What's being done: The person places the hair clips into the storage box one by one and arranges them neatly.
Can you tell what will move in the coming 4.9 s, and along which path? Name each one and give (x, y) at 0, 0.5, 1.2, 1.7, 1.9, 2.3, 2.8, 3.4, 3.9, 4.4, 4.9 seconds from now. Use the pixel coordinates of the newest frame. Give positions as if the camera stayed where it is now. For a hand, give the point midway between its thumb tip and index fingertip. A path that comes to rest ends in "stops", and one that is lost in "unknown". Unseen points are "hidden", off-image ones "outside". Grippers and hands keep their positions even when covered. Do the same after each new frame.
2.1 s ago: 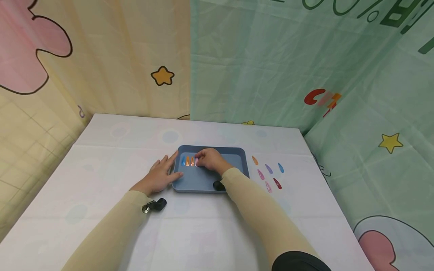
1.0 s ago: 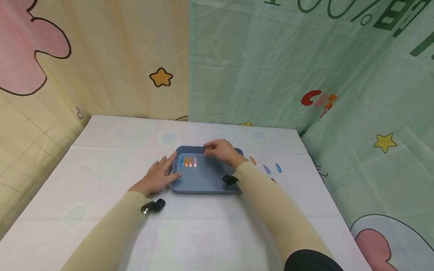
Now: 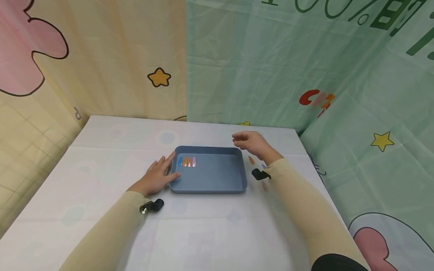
right hand: (232, 140) (253, 141) (271, 147) (276, 154) (277, 156) (277, 161) (276, 165) stops

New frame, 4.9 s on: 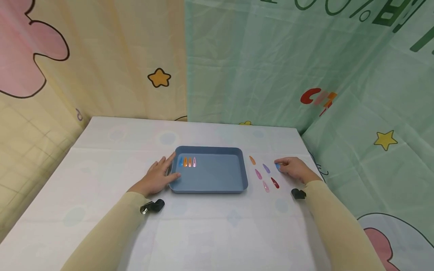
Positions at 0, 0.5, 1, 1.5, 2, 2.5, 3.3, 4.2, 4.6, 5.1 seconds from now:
blue hair clip: (278, 166) (273, 159) (257, 150) (232, 149) (218, 149) (211, 149) (202, 155) (200, 159) stops
right hand: (277, 166) (272, 158) (256, 149) (230, 147) (216, 147) (209, 146) (200, 154) (198, 158) stops

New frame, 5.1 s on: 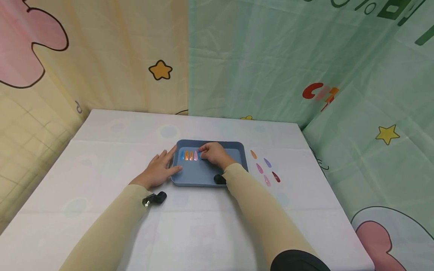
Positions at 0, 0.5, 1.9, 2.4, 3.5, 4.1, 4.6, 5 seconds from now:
right hand: (198, 154) (198, 155) (199, 154) (217, 138) (270, 157) (274, 173) (275, 177) (275, 177)

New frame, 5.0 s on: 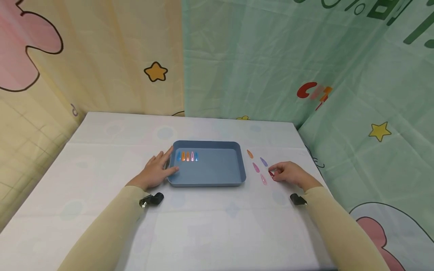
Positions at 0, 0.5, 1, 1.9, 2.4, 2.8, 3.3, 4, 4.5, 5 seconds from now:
dark red hair clip: (272, 175) (272, 175) (271, 174) (271, 174) (272, 167) (268, 155) (251, 147) (233, 143) (226, 141) (219, 141)
right hand: (271, 176) (270, 176) (270, 176) (271, 176) (271, 167) (266, 155) (249, 145) (230, 140) (224, 140) (217, 140)

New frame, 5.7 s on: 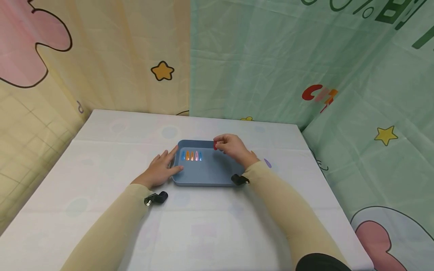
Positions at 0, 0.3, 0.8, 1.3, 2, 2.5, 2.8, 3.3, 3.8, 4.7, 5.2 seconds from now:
dark red hair clip: (216, 145) (212, 146) (209, 148) (207, 151) (205, 155) stops
right hand: (213, 144) (210, 145) (206, 147) (204, 150) (202, 155) (202, 156) (202, 156) (202, 157) (203, 155) (239, 137) (262, 150)

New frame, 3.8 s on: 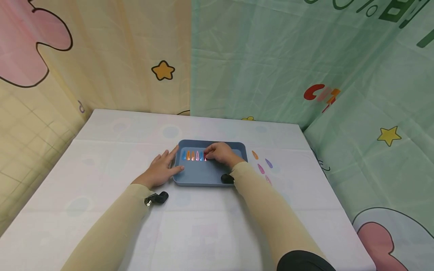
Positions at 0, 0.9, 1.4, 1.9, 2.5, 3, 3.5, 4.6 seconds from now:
right hand: (204, 155) (240, 137) (263, 150) (267, 160) (268, 163) (268, 163) (267, 163) (267, 157)

